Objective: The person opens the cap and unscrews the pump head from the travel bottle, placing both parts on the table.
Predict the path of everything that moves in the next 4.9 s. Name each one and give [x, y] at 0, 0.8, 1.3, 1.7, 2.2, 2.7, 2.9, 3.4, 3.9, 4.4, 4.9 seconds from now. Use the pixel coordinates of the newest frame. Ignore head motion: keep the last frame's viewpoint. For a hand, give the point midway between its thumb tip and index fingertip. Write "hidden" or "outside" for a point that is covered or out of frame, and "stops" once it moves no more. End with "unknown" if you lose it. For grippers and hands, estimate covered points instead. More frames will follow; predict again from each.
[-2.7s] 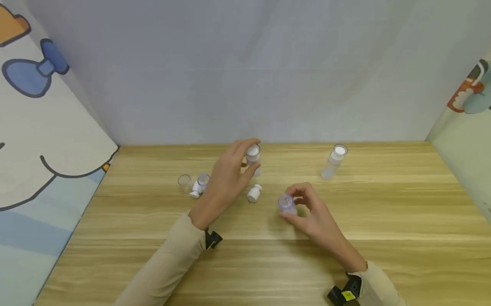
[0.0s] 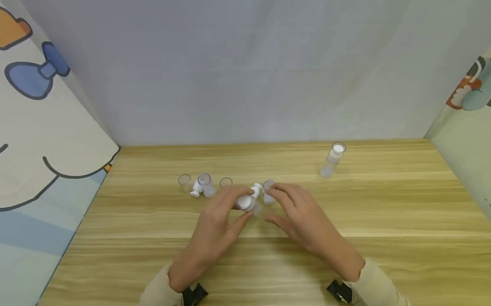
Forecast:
clear travel bottle body: [255, 208] [272, 214] [275, 219] [278, 224] [282, 234] [281, 235] [282, 233] [305, 231] [308, 233] [306, 234] [304, 233]
clear plastic cap: [244, 202] [248, 214] [252, 218] [256, 224] [258, 231] [255, 232] hidden hidden hidden hidden hidden
white pump head: [246, 203] [257, 213] [258, 216] [261, 225] [262, 232] [259, 232] [262, 227] [282, 216] [287, 218] [285, 218] [283, 218]
left hand: [250, 200] [256, 212] [259, 216] [259, 218] [259, 228] [258, 228] [254, 221] [235, 208] [224, 196] stops
right hand: [263, 201] [263, 211] [264, 214] [265, 219] [266, 228] [266, 229] [271, 227] [289, 225] stops

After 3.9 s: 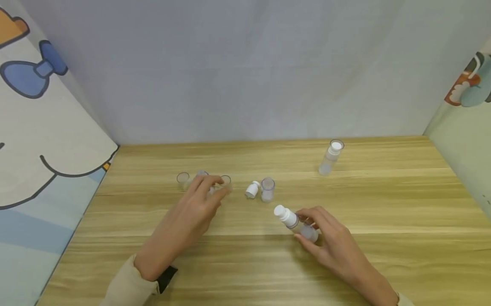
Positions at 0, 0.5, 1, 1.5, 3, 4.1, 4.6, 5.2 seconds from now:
clear travel bottle body: [306, 230] [304, 231] [302, 230] [300, 230] [286, 235] [280, 240] stops
white pump head: [285, 215] [284, 215] [281, 215] [279, 215] [281, 223] [279, 232] stops
left hand: [222, 193] [223, 192] [224, 195] [224, 196] [271, 222] [275, 229] stops
right hand: [290, 223] [288, 223] [287, 223] [285, 223] [279, 230] [273, 234] stops

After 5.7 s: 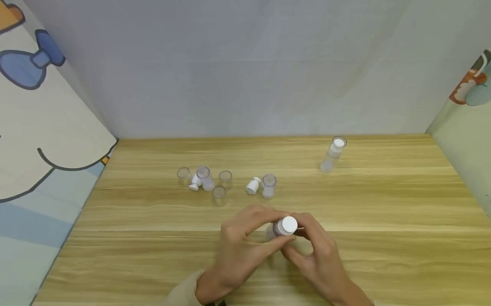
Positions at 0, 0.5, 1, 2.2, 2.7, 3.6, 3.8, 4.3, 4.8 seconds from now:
clear travel bottle body: [276, 231] [283, 232] [285, 237] [282, 237] [281, 239] [281, 240] [280, 243] [279, 242] [277, 245]
white pump head: [288, 225] [288, 224] [286, 228] [283, 229] [281, 232] [281, 233] [277, 240] stops
left hand: [285, 224] [281, 218] [277, 221] [278, 225] [279, 227] [282, 232] [282, 236] stops
right hand: [276, 227] [277, 227] [276, 231] [275, 230] [274, 229] [274, 231] [272, 234] [269, 236] [270, 238]

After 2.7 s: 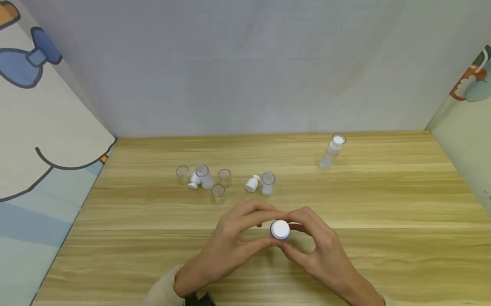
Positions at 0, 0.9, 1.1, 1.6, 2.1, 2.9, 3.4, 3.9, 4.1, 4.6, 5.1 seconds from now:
white pump head: [280, 229] [280, 230] [276, 238] [274, 237] [274, 237] [273, 238] [276, 236] [272, 238] [271, 237] [277, 234] [271, 235]
left hand: [278, 224] [281, 230] [281, 234] [277, 232] [280, 234] [274, 241] [278, 236] [277, 238] [275, 240] [279, 231] [277, 235]
right hand: [273, 227] [273, 229] [271, 232] stops

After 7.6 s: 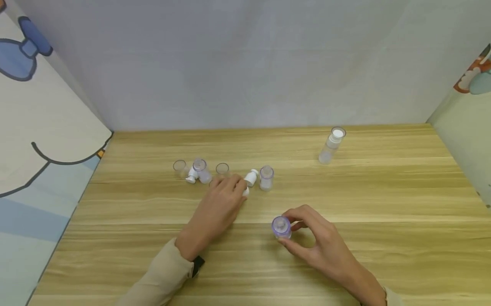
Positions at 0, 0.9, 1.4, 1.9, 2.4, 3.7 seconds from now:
clear travel bottle body: [282, 228] [281, 229] [281, 229] [281, 229] [287, 229] [296, 199]
left hand: [242, 191] [240, 189] [239, 188] [241, 186] [259, 174] [305, 130]
right hand: [276, 225] [276, 226] [276, 226] [275, 227] [281, 227] [290, 196]

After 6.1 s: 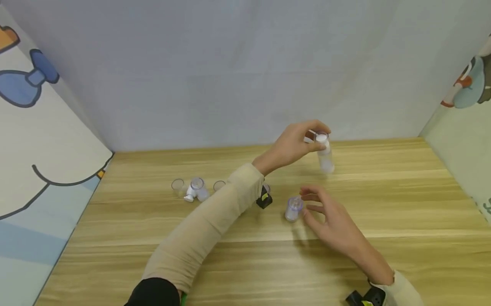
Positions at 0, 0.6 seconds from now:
capped clear pump bottle: [325, 154] [313, 156]
left hand: [320, 142] [307, 145]
right hand: [295, 197] [309, 187]

